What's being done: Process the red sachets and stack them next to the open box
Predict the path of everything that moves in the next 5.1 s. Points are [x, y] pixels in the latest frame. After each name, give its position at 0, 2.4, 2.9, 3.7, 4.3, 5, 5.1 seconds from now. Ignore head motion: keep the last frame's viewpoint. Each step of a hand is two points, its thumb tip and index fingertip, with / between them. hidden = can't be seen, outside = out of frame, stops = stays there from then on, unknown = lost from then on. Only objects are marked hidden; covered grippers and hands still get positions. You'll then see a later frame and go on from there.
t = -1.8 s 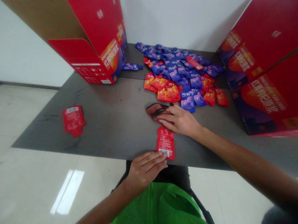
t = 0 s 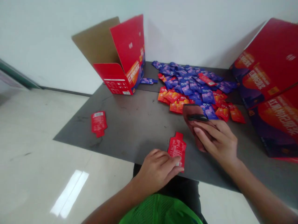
dark reddish-brown cloth: [196, 121] [217, 151] [213, 153] [213, 153] [218, 152] [214, 148] [213, 149]
red sachet: [176, 151] [104, 120] stops
red sachet: hidden hidden hidden hidden [170, 123] [167, 148] [168, 149]
left hand: [182, 168]/[181, 160] [92, 137]/[103, 126] [182, 116]/[181, 109] unknown
right hand: [197, 131]/[195, 123] [216, 161]/[213, 150] [215, 160]/[211, 152] [214, 157]/[209, 148] [221, 157]/[215, 147] [217, 156]/[214, 146] [216, 155]/[213, 146]

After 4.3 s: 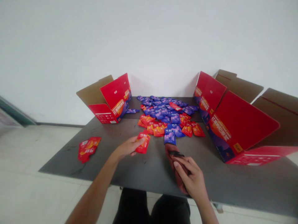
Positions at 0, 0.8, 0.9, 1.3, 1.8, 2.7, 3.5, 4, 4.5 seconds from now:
dark reddish-brown cloth: [175, 161] [173, 158] [173, 159] [171, 160] [148, 149] [133, 157] [143, 137] [144, 139] [139, 147]
red sachet: [142, 142] [141, 165] [140, 165] [141, 164] [140, 166] [135, 173] [139, 165] [139, 165] [139, 168]
left hand: [146, 138]/[145, 145] [141, 169]/[139, 153] [140, 176]/[140, 161] [147, 182]/[148, 170] [136, 198]/[138, 184] [131, 189]/[136, 186] stops
right hand: [176, 164]/[173, 158] [175, 164]/[174, 157] [174, 164]/[173, 157] [173, 165]/[171, 158] [150, 159]/[147, 152] [135, 172]/[131, 167] [143, 146]/[142, 143] [143, 149]/[143, 146] [140, 156]/[139, 152]

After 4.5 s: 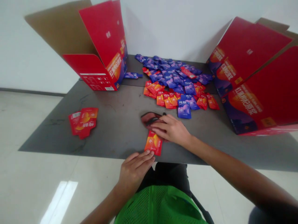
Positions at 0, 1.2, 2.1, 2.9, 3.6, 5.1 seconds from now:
dark reddish-brown cloth: [152, 120] [153, 112] [142, 137] [145, 130] [146, 129] [195, 136]
red sachet: [154, 142] [154, 139] [156, 127] [151, 148] [152, 147] [162, 138]
left hand: [150, 162]/[156, 159] [152, 161]/[156, 160] [152, 161]/[156, 160] [151, 161]/[156, 160] [151, 162]/[156, 159] [163, 154]/[166, 153]
right hand: [155, 130]/[152, 126] [156, 121]/[154, 118] [149, 146]/[143, 141] [148, 143]/[144, 139] [149, 141]/[145, 137] [195, 145]/[193, 137]

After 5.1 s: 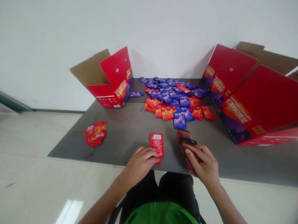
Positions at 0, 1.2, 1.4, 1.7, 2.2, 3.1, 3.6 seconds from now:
dark reddish-brown cloth: [187, 144] [153, 120] [144, 141] [151, 125] [148, 135] [154, 118] [150, 129]
red sachet: [156, 146] [151, 147] [151, 162] [151, 148] [151, 152] [153, 147] [152, 149]
left hand: [157, 161]/[160, 160] [150, 175]/[156, 169] stops
right hand: [188, 153]/[185, 146] [155, 129]/[153, 127] [148, 151]/[144, 146] [154, 133]/[152, 130] [151, 146]/[148, 142] [154, 129]/[153, 126] [153, 139]/[150, 135]

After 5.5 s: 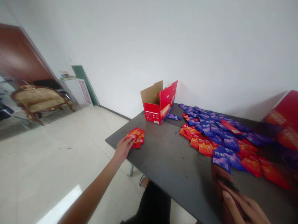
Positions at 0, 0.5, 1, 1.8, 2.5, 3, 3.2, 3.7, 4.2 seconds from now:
dark reddish-brown cloth: hidden [223, 187] [220, 188] [218, 187] [226, 187] [226, 186] [225, 187] [193, 170] [202, 153]
red sachet: hidden hidden hidden [190, 131] [182, 175] [195, 185] [193, 185] [184, 190] [192, 184]
left hand: [131, 138]/[130, 135] [134, 144]/[131, 138] [164, 150]/[164, 143] [194, 131]/[191, 127] [187, 168]/[182, 163] [194, 196]/[193, 177] [186, 214]/[191, 201] [182, 209]/[187, 208] [184, 209]/[189, 206]

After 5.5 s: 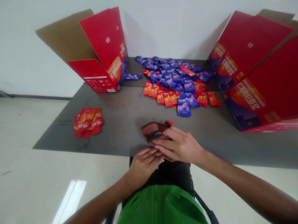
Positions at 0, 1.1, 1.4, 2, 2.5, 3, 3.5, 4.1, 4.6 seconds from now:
dark reddish-brown cloth: [155, 132] [153, 135] [169, 108] [170, 108] [169, 110] [164, 119] [155, 135] [181, 118] [208, 142]
red sachet: [163, 152] [168, 127] [164, 137] [164, 139] [164, 138] [163, 140] [166, 127] [165, 136] [162, 143]
left hand: [162, 161]/[165, 159] [161, 160]/[164, 159] [162, 161]/[166, 157] [162, 160]/[166, 157] [162, 160]/[166, 156] [163, 160]/[166, 156] [161, 160]/[165, 158] [169, 145]/[166, 142] [170, 131]/[166, 125]
right hand: [161, 144]/[155, 138] [161, 146]/[155, 139] [169, 118]/[167, 115] [170, 120]/[166, 116] [170, 121]/[166, 117] [167, 129]/[163, 125] [160, 149]/[154, 143] [184, 128]/[179, 120] [209, 151]/[207, 142]

